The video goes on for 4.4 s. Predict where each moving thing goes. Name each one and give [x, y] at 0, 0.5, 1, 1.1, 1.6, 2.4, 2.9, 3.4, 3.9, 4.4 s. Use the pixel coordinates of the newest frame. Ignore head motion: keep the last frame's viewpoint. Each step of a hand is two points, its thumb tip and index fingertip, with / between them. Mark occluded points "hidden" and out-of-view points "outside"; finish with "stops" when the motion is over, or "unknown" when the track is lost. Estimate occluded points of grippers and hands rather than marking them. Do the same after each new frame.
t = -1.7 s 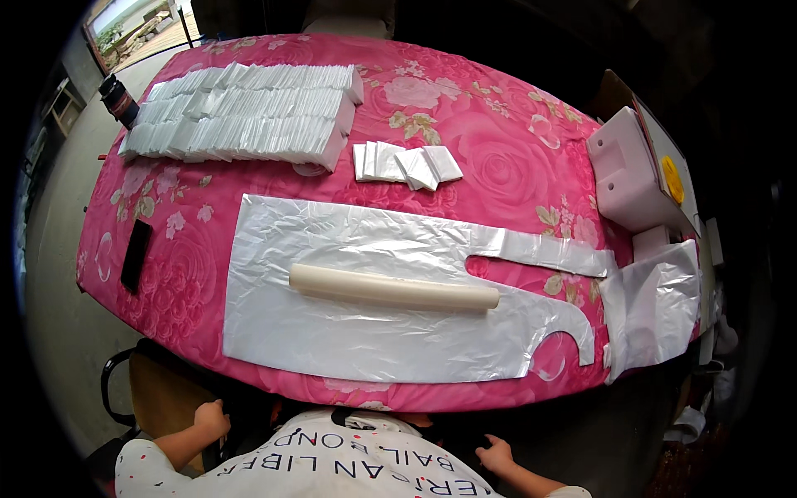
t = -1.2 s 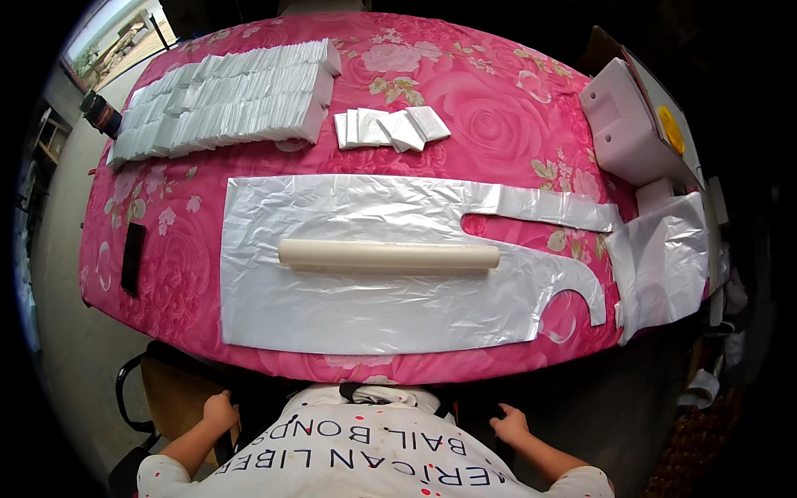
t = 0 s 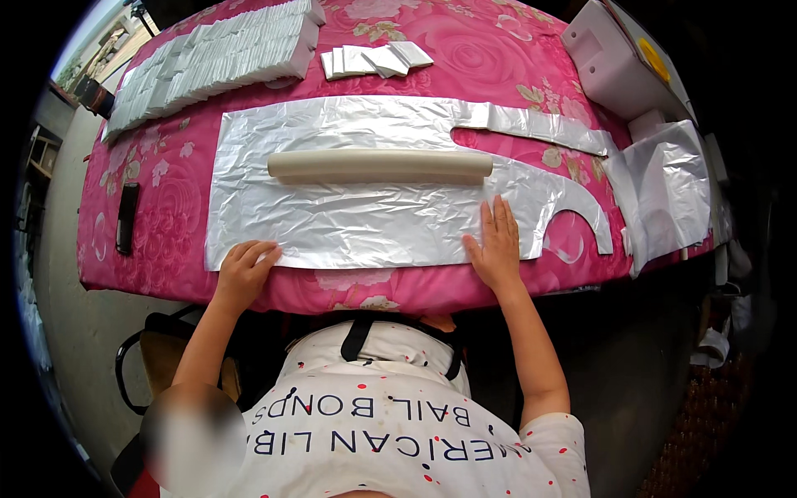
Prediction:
left hand: [266, 265]/[277, 251] [259, 272]/[268, 252] [251, 251]/[242, 218] [251, 251]/[241, 219] [255, 254]/[244, 220] [250, 299]/[238, 268] [267, 277]/[254, 242] [265, 295]/[250, 262] [263, 277]/[244, 241] [249, 279]/[232, 247]
right hand: [465, 238]/[485, 203] [481, 345]/[476, 322] [507, 302]/[525, 268] [536, 298]/[558, 269] [613, 269]/[624, 267] [648, 263]/[650, 264] [651, 273]/[653, 272] [656, 272]/[659, 271] [603, 266]/[598, 258] [594, 319]/[595, 320]

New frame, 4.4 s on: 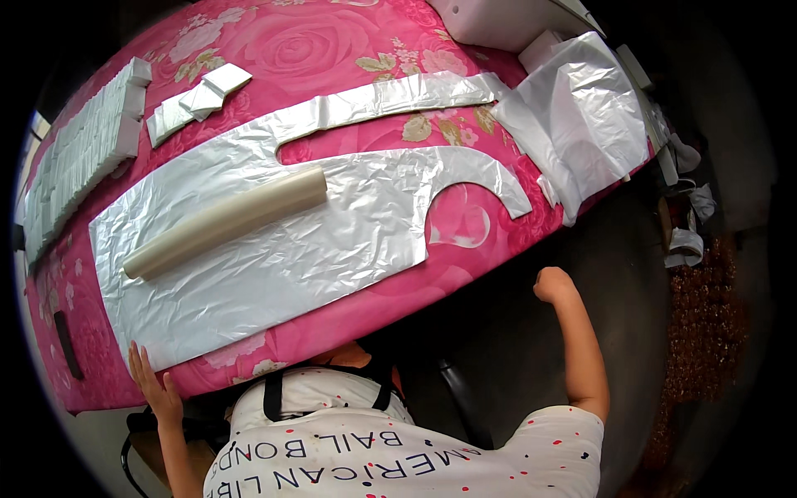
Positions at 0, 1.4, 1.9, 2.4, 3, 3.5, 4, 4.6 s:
cream plastic pipe: [222, 223] [265, 224] [434, 179] [272, 249] [292, 253] stops
thin white plastic apron: [239, 248] [239, 248] [239, 248] [239, 248] [238, 228] [240, 230] [240, 233] [227, 239]
left hand: [164, 370]/[140, 345] [181, 303]/[147, 274] [182, 301]/[148, 272] [288, 277]/[271, 228] [318, 278]/[309, 240] [317, 277]/[309, 239] [317, 276]/[310, 239] [316, 266]/[306, 228]
right hand: [538, 286]/[539, 285] [288, 263]/[275, 208] [432, 197]/[456, 157] [300, 262]/[295, 226] [495, 177]/[500, 165] [505, 183]/[510, 181] [511, 188]/[516, 183] [379, 191]/[381, 176]

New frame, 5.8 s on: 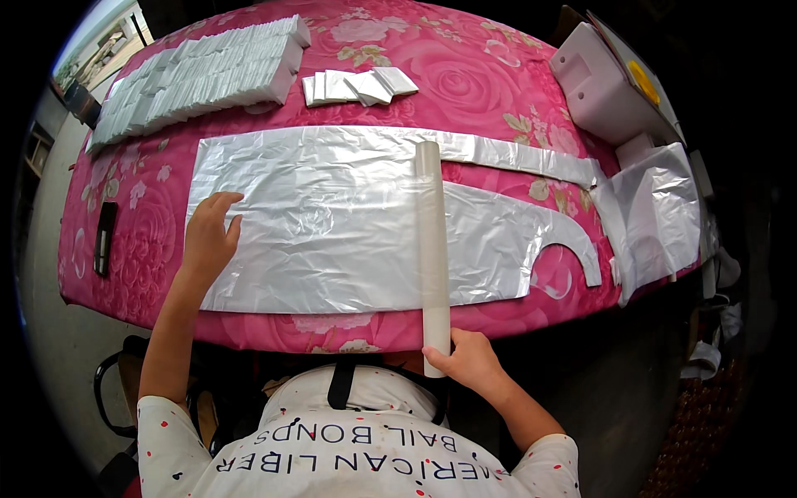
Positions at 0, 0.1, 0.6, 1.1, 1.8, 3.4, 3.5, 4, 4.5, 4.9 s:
cream plastic pipe: [433, 255] [434, 256] [423, 257] [422, 256] [422, 256] [422, 252] [412, 253] [276, 246] [221, 247] [240, 246]
thin white plastic apron: [349, 222] [347, 220] [347, 220] [342, 217] [338, 217] [319, 206] [299, 206] [242, 229] [208, 227] [221, 218]
left hand: [242, 219]/[245, 201] [308, 221]/[316, 197] [406, 251]/[406, 213] [403, 251]/[405, 213] [404, 253]/[405, 213] [386, 149]/[388, 158] [360, 157]/[364, 158] [181, 292]/[191, 279] [237, 346]/[202, 314] [217, 381]/[264, 340]
right hand: [426, 350]/[438, 344] [425, 350]/[439, 345] [416, 307]/[445, 314] [459, 146]/[440, 154] [608, 118]/[603, 101] [435, 283]/[427, 243] [410, 288]/[399, 242] [285, 270]/[265, 236] [198, 236]/[191, 195] [212, 205]/[222, 191]

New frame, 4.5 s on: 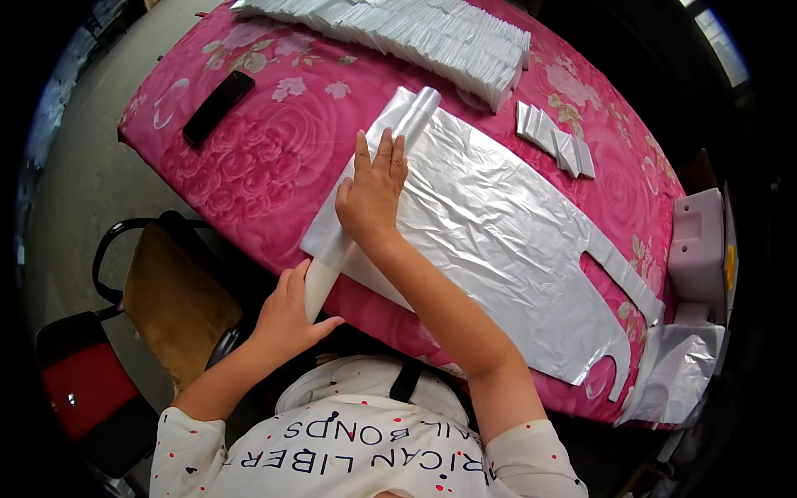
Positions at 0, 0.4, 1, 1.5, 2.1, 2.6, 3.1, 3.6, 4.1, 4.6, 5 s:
cream plastic pipe: [364, 203] [414, 230] [470, 268] [408, 306] [396, 315] [359, 347] [460, 306] [498, 290] [521, 297] [513, 317] [525, 246]
thin white plastic apron: [372, 181] [435, 203] [503, 256] [452, 289] [451, 302] [541, 284] [485, 274] [513, 271] [500, 294] [512, 295] [512, 295]
left hand: [333, 312]/[310, 260] [331, 359]/[388, 331] [419, 342]/[429, 322] [377, 346]/[374, 343] [368, 363]/[364, 350] [320, 383]/[326, 364] [440, 311]/[465, 288] [439, 376]/[470, 328] [440, 385]/[473, 342] [435, 369]/[472, 343] [443, 368]/[473, 354]
right hand: [348, 179]/[366, 135] [435, 185]/[423, 163] [484, 253]/[482, 233] [547, 236]/[548, 227] [513, 261]/[508, 267] [606, 269]/[602, 271] [559, 230]/[556, 231] [557, 225]/[556, 221] [525, 318]/[539, 289] [525, 338]/[532, 313] [530, 259]/[531, 234]

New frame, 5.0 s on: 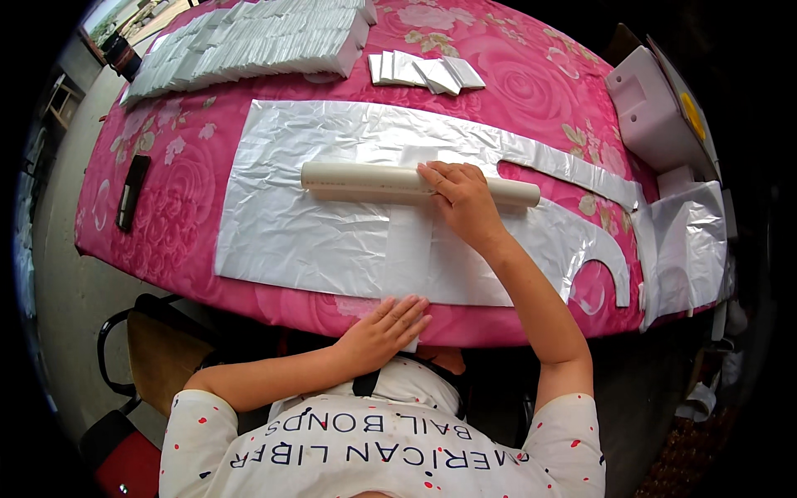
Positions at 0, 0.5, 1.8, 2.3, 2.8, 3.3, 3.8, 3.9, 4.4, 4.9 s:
cream plastic pipe: [422, 184] [425, 160] stops
thin white plastic apron: [408, 242] [407, 242] [413, 214] [415, 217] [408, 249] [403, 230] [413, 231] [415, 231] [359, 286] [295, 349]
left hand: [401, 340]/[425, 315] [377, 340]/[406, 321] [406, 279]/[404, 230] [387, 257]/[406, 234] [384, 280]/[393, 247] [392, 240]/[377, 192] [433, 274]/[409, 203] [434, 273]/[409, 202] [337, 319]/[349, 309] [318, 356]/[321, 351]
right hand: [438, 195]/[421, 169] [431, 285]/[403, 264] [420, 251]/[432, 230] [437, 239]/[419, 220] [427, 264]/[419, 255] [418, 234]/[425, 248] [419, 247]/[433, 249] [426, 253]/[442, 249] [371, 236]/[375, 195] [310, 342]/[303, 326]

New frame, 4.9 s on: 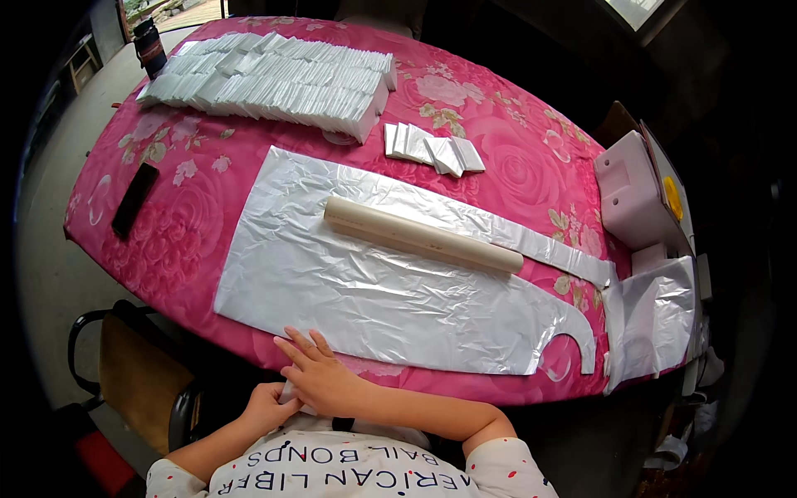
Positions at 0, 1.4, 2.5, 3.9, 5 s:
cream plastic pipe: [425, 237] [435, 263] [443, 306] [458, 317] [456, 318]
thin white plastic apron: [289, 392] [487, 162] stops
thin white plastic apron: [389, 266] [389, 266] [406, 279] [392, 271] [397, 271]
left hand: [302, 399]/[305, 394] [348, 381]/[365, 358] [454, 356]/[465, 311] [284, 253]/[290, 237] [437, 331]/[447, 296]
right hand: [298, 386]/[293, 371] [480, 318]/[487, 290] [581, 343]/[584, 341] [435, 407]/[446, 405] [504, 229]/[486, 228]

